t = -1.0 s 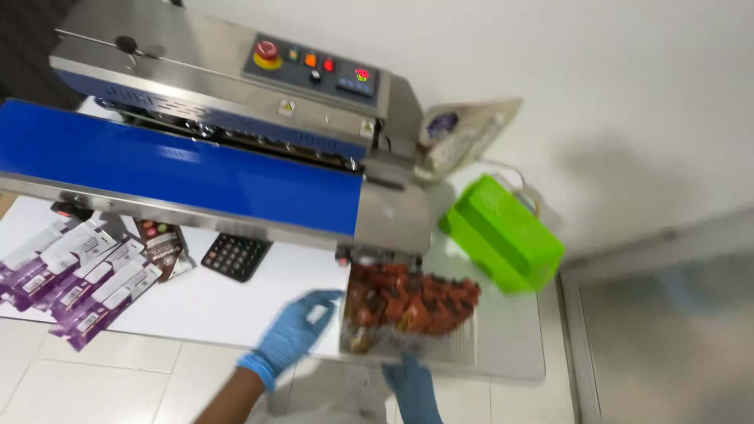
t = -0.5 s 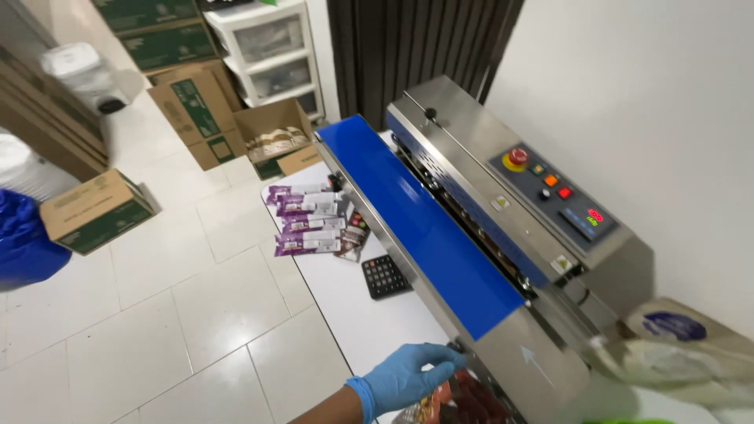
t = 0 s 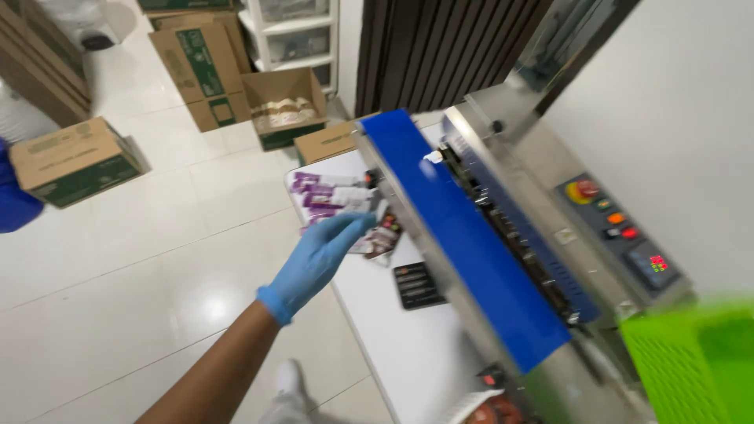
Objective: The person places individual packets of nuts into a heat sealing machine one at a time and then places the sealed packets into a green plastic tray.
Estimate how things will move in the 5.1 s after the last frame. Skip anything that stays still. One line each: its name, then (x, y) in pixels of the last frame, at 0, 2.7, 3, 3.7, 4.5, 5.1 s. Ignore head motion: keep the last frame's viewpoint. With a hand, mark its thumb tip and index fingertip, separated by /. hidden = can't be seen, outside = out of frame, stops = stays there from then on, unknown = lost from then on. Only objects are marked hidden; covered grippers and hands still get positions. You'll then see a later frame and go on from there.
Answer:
red and white nut packet: hidden hidden hidden (562, 326) (554, 335) (548, 368)
left hand: (367, 226)/(381, 218) (266, 182)/(268, 169) (351, 175)/(361, 179) (565, 333)/(574, 341) (595, 336)/(596, 339) (593, 344)/(587, 348)

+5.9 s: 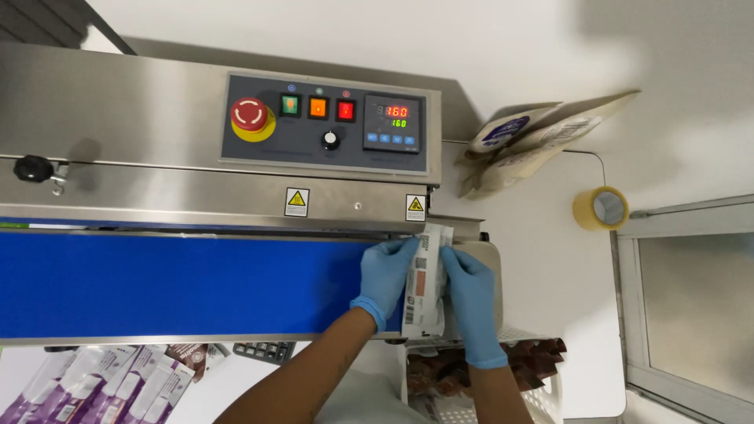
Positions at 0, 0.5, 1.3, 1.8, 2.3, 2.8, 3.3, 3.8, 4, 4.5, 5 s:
red and white nut packet: (426, 279) (372, 274) (96, 268) (96, 268) (96, 268) (96, 268) (96, 268) (96, 268) hidden hidden hidden
red and white nut packet: hidden hidden outside outside outside outside outside outside outside (441, 311) (376, 279)
left hand: (424, 242)/(421, 245) (346, 231)/(345, 233) (407, 419)/(421, 373) (429, 385)/(422, 329) (414, 383)/(431, 330) (389, 348)/(417, 344) (382, 378)/(399, 346) (401, 324)/(406, 307) (407, 316)/(411, 322) (427, 254)/(429, 257) (364, 227)/(367, 231)
right hand: (435, 243)/(436, 244) (385, 242)/(384, 241) (442, 398)/(444, 389) (428, 416)/(453, 339) (396, 385)/(399, 391) (422, 352)/(426, 382) (415, 337)/(414, 339) (424, 338)/(439, 308) (438, 332)/(437, 318) (447, 255)/(446, 255) (389, 231)/(391, 231)

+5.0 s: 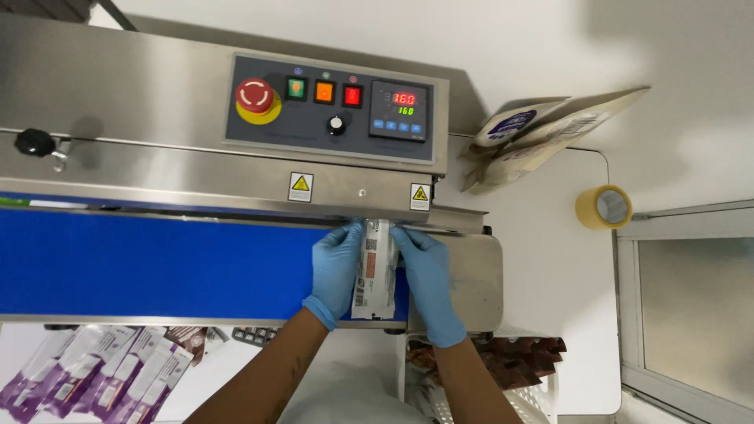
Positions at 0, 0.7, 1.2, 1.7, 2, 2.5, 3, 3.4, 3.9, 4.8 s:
red and white nut packet: (376, 269) (98, 337) (98, 337) (98, 337) (98, 337) (98, 337) (98, 337) hidden hidden hidden
red and white nut packet: hidden hidden (440, 400) (424, 332) (422, 322) (398, 333) (418, 318) (412, 319) (411, 273) (295, 276)
left hand: (364, 219)/(367, 223) (321, 346)/(331, 336) (442, 419)/(433, 342) (426, 331)/(434, 287) (417, 287)/(418, 309) (404, 295)/(401, 325) (411, 300)/(415, 288) (410, 276)/(413, 274) (411, 234)/(410, 239) (304, 339)/(317, 330)
right hand: (389, 224)/(391, 224) (433, 355)/(435, 344) (455, 401)/(455, 394) (409, 361)/(408, 325) (404, 350)/(401, 330) (435, 309)/(437, 296) (446, 316)/(459, 289) (444, 294)/(434, 286) (424, 234)/(427, 234) (428, 383)/(429, 375)

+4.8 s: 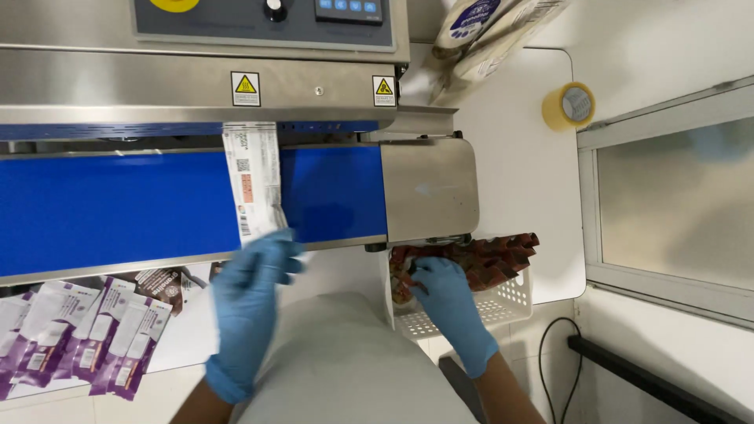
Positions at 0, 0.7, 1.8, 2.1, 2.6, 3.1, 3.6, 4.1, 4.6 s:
red and white nut packet: (406, 280) hidden (444, 81) (378, 105) (20, 173) (20, 173) (20, 173) (20, 173) hidden
red and white nut packet: hidden hidden hidden hidden hidden hidden hidden (511, 139) (445, 100)
left hand: (278, 247)/(291, 238) (430, 230)/(437, 185) (391, 136)/(391, 148) (327, 132)/(332, 138) (252, 220)/(256, 206) (341, 252)/(357, 234) (426, 260)/(439, 206) (406, 181)/(413, 173) (398, 141)/(400, 148)
right hand: (413, 287)/(414, 281) (411, 249)/(408, 215) (408, 134)/(407, 138) (367, 129)/(367, 132) (419, 267)/(417, 253) (419, 265)/(420, 266) (469, 250)/(474, 245) (415, 225)/(404, 204) (417, 142)/(414, 144)

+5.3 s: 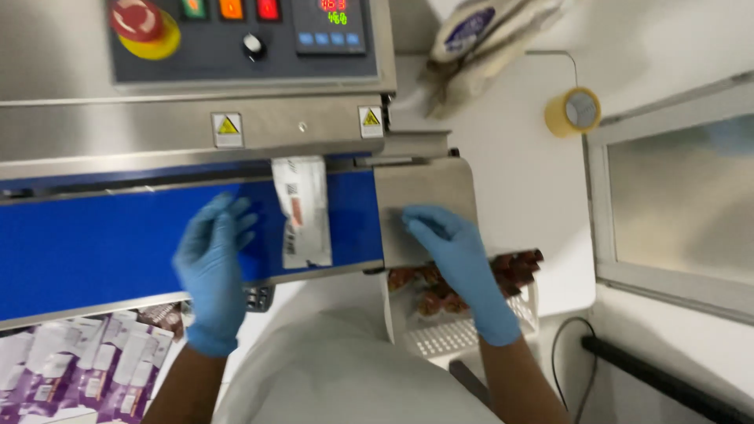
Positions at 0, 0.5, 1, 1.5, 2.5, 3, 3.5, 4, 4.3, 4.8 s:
red and white nut packet: hidden (420, 323) outside (410, 271) outside outside outside outside outside hidden
red and white nut packet: hidden hidden hidden hidden hidden (389, 334) hidden hidden (413, 239) (369, 169)
left hand: (231, 209)/(230, 195) (319, 284)/(320, 257) (408, 291)/(407, 257) (391, 216)/(399, 205) (248, 192)/(248, 183) (299, 297)/(313, 283) (418, 349)/(402, 271) (393, 245)/(398, 208) (391, 197)/(400, 194) (357, 158)/(358, 165)
right hand: (411, 223)/(406, 212) (438, 304)/(442, 303) (468, 313)/(458, 277) (403, 261)/(396, 229) (398, 187)/(396, 180) (411, 283)/(409, 269) (427, 316)/(424, 312) (387, 288)/(382, 255) (421, 208)/(411, 198) (369, 155)/(371, 158)

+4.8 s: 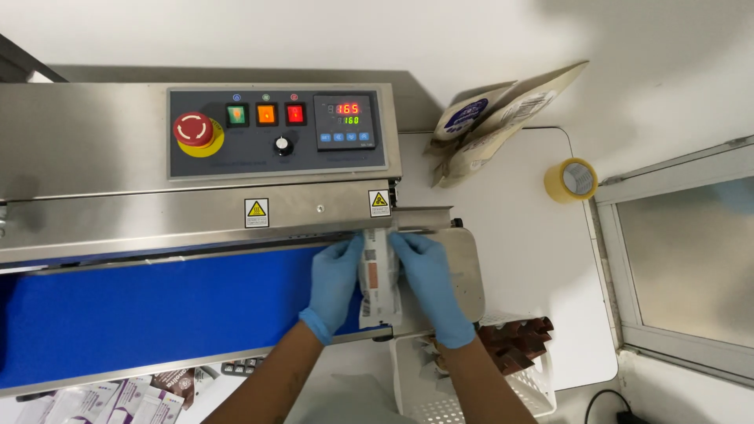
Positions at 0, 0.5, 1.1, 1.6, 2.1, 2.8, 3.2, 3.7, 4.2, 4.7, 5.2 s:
red and white nut packet: (379, 276) outside outside outside outside hidden hidden hidden hidden hidden hidden
red and white nut packet: hidden hidden outside outside (404, 373) (423, 293) (378, 281) (72, 386) stops
red and white nut packet: hidden hidden hidden hidden hidden hidden hidden hidden (451, 381) (410, 359) (401, 327)
left hand: (371, 237)/(372, 241) (234, 307)/(235, 296) (358, 376)/(373, 362) (403, 367)/(404, 305) (421, 321)/(423, 293) (406, 252)/(407, 253) (352, 234)/(351, 237) (229, 332)/(235, 318) outside/(420, 353) (403, 385)/(400, 310) (397, 293)/(410, 289)
right hand: (382, 234)/(383, 235) (457, 308)/(449, 297) (498, 384)/(499, 377) (447, 401)/(459, 328) (388, 365)/(385, 329) (423, 253)/(424, 251) (379, 233)/(380, 232) (472, 343)/(473, 331) (463, 409)/(479, 384) (399, 402)/(392, 355) (420, 321)/(413, 294)

